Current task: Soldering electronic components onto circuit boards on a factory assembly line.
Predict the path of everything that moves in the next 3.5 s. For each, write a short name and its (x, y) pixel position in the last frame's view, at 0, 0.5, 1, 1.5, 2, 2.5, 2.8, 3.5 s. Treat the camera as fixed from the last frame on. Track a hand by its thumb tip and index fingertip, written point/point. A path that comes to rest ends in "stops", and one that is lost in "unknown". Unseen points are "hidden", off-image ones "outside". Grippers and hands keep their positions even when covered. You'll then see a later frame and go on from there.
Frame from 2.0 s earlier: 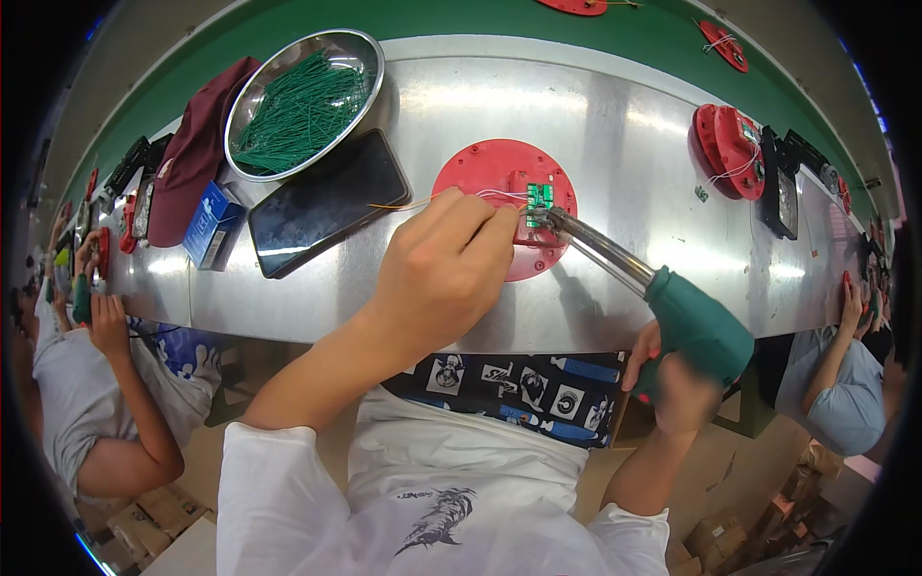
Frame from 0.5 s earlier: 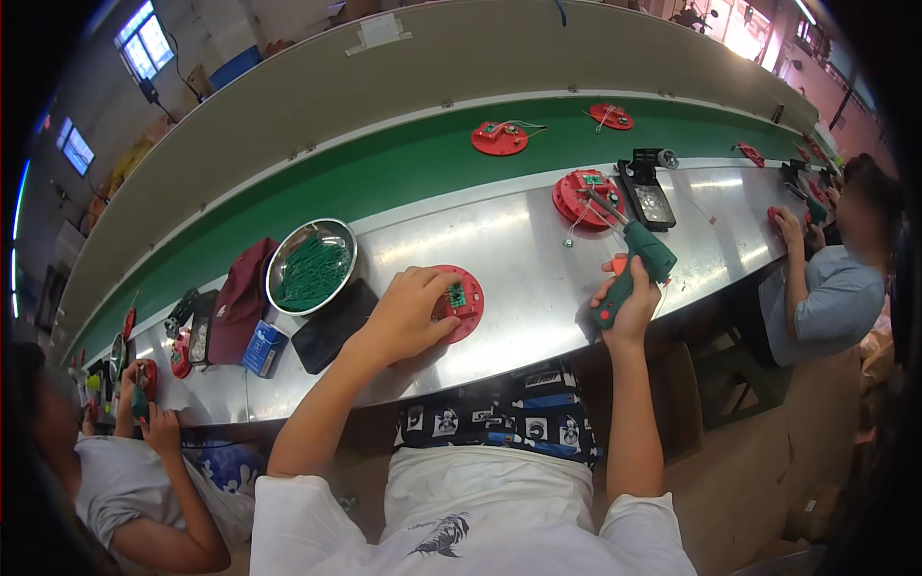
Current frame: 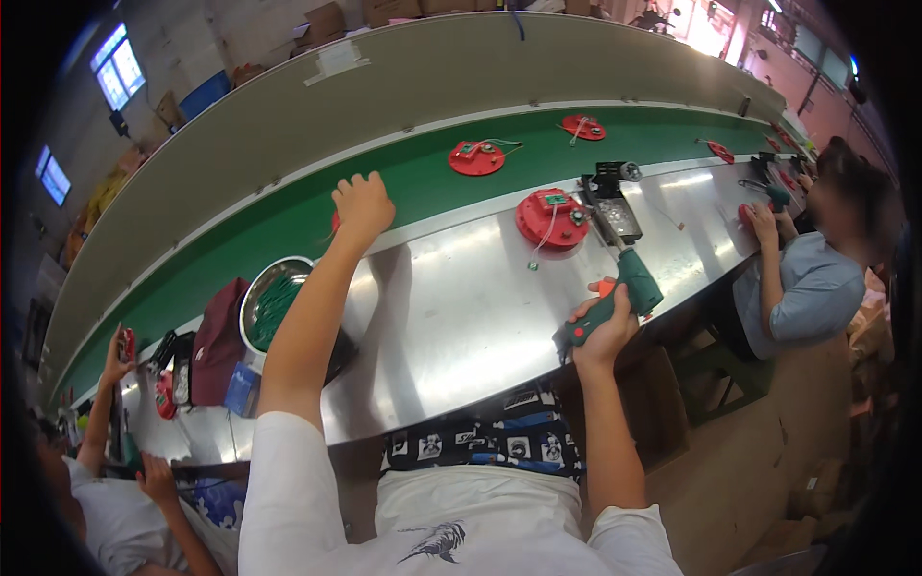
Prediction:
red disc with circuit board: (339, 223) (398, 197) stops
red disc with circuit board: (477, 157) (497, 155) (487, 171) (423, 309) (418, 320) (400, 338) stops
left hand: (385, 199)/(379, 184) (487, 162)/(481, 139) (477, 161)/(478, 150) (404, 309)/(422, 297) (409, 324)/(406, 315) (310, 288)/(311, 281) (293, 268)/(296, 261) (304, 280)/(304, 275)

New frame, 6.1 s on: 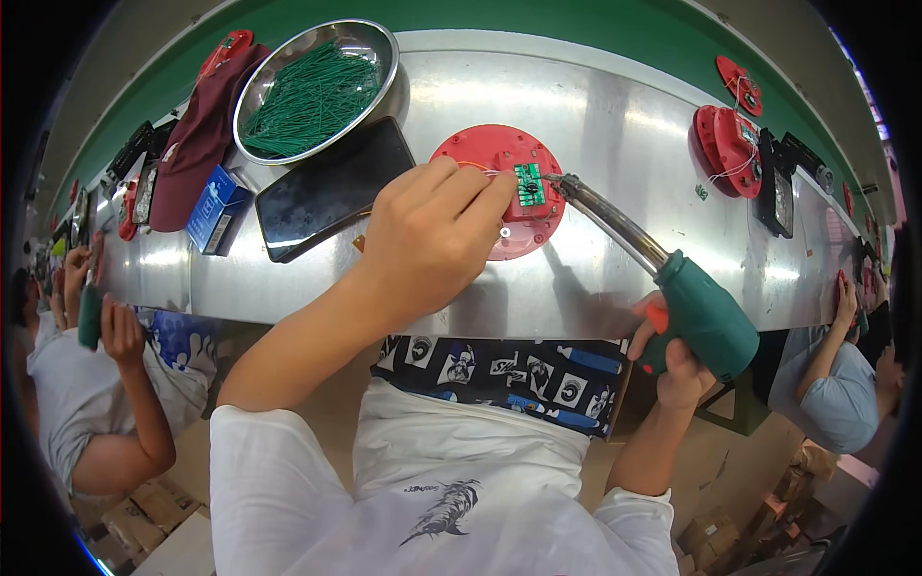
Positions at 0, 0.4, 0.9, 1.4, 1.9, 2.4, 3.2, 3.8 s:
green soldering gun: (705, 317) (696, 317) (690, 300) (746, 257) (805, 286) (824, 340) (791, 311) (788, 309)
red disc with circuit board: (497, 190) (497, 190) (497, 190) (497, 190) (497, 190) (497, 190) (538, 203) (353, 19)
left hand: (484, 209)/(499, 187) (484, 207)/(503, 185) (492, 211)/(499, 193) (488, 209)/(494, 197) (480, 211)/(495, 188) (489, 198)/(504, 178) (500, 203)/(524, 134) outside
right hand: (676, 343)/(673, 274) (662, 347)/(660, 284) (655, 333)/(656, 282) (735, 272)/(701, 244) (792, 294)/(783, 263) (818, 327)/(812, 322) (772, 295)/(770, 285) (772, 292)/(769, 282)

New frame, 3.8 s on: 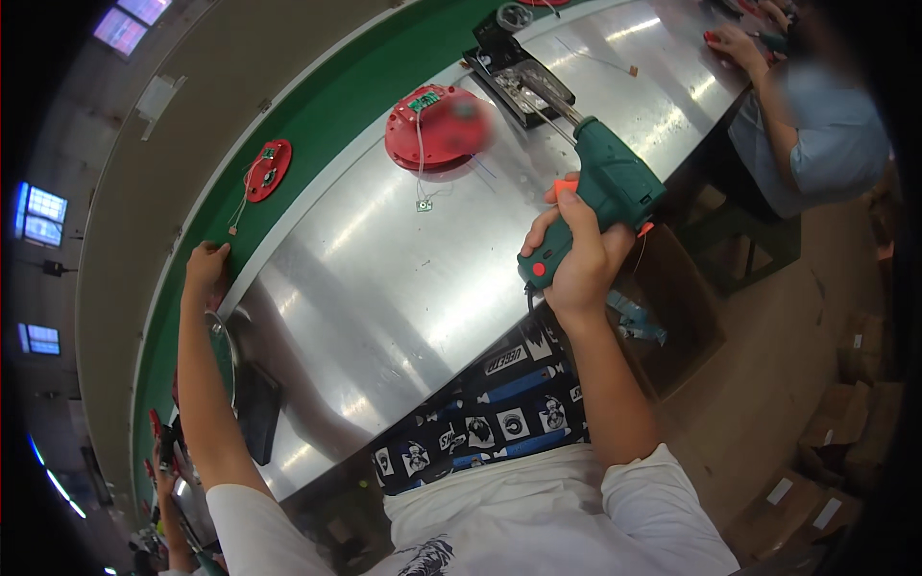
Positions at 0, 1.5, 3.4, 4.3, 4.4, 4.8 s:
green soldering gun: (614, 174) (605, 168) (614, 160) (450, 315) (448, 315) (444, 310)
red disc with circuit board: (215, 292) (289, 138) stops
red disc with circuit board: (268, 170) (314, 321) (324, 335) stops
left hand: (224, 245)/(207, 236) (311, 313)/(311, 291) (199, 331)/(198, 324) (320, 345)/(313, 339) stops
right hand: (566, 192)/(565, 181) (574, 184)/(562, 182) (588, 176)/(576, 166) (448, 356)/(431, 330) stops

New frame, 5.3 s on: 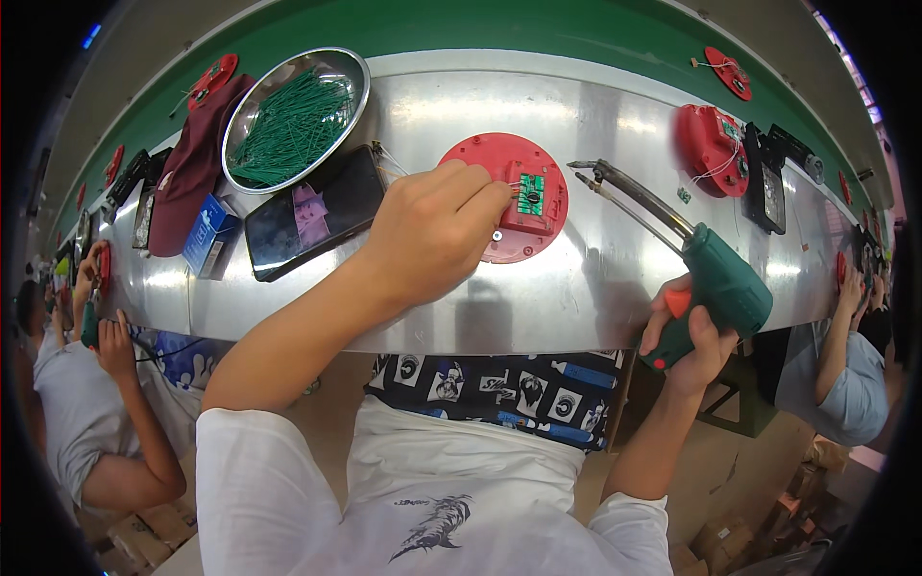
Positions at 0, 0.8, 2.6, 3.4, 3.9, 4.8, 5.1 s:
green soldering gun: (722, 282) (725, 281) (691, 285) (688, 301) (694, 285) (737, 275) (742, 276)
left hand: (491, 212)/(496, 202) (481, 171)/(480, 161) (497, 211)/(495, 202) (498, 208)/(494, 201) (495, 207)/(499, 197) (500, 210)/(495, 205) (487, 184)/(488, 173)
right hand: (695, 310)/(693, 258) (706, 304)/(687, 265) (667, 319)/(658, 275) (650, 335)/(654, 289) (670, 319)/(658, 274) (721, 293)/(696, 267) (724, 292)/(698, 267)

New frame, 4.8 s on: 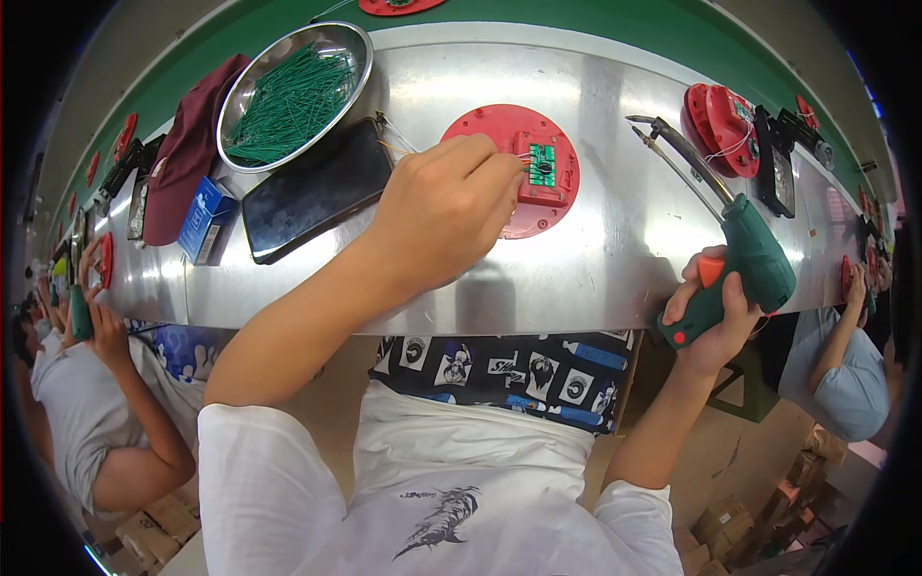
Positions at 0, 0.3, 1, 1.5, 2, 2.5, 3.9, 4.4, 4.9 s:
green soldering gun: (753, 256) (759, 257) (779, 273) (775, 262) (774, 261) (773, 260) (678, 282) (680, 271) (726, 277)
red disc with circuit board: (509, 170) (509, 170) (619, 38) outside stops
red disc with circuit board: (401, 4) (401, 4) (401, 4) outside (501, 152) stops
left hand: (514, 183)/(508, 177) (501, 155)/(502, 142) (584, 44)/outside (526, 1)/(507, 6) (312, 19)/(317, 14) (309, 66)/(308, 61) (499, 164)/(503, 149) (501, 160)/(500, 150) (506, 160)/(500, 152)
right hand: (739, 273)/(712, 247) (741, 273)/(714, 247) (767, 272)/(747, 250) (762, 267)/(739, 243) (761, 265)/(738, 243) (760, 264)/(738, 241) (639, 305)/(641, 275) (641, 302)/(643, 263) (691, 302)/(693, 244)

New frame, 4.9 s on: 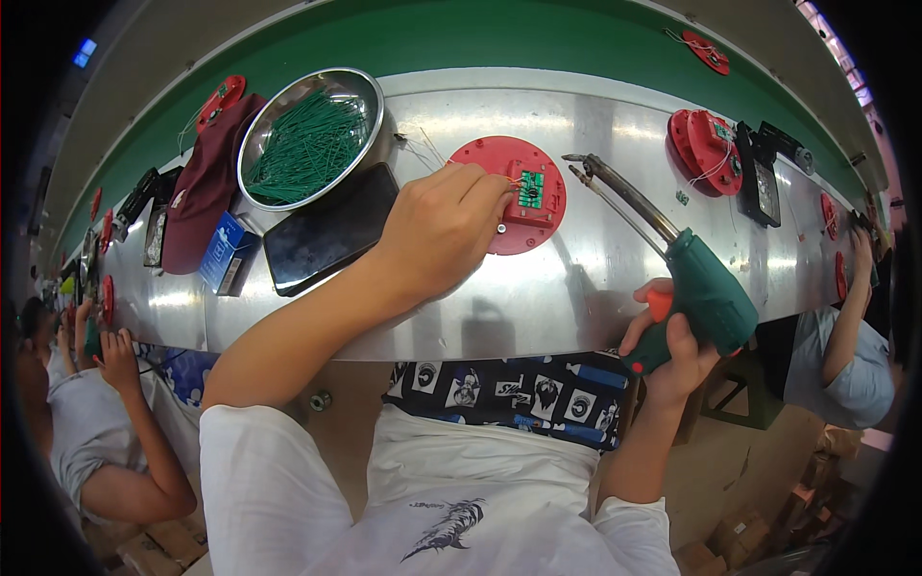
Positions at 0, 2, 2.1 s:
green soldering gun: (709, 291) (730, 276) (740, 272)
right hand: (677, 317)/(677, 264) (693, 301)/(684, 258) (709, 290)/(692, 253)

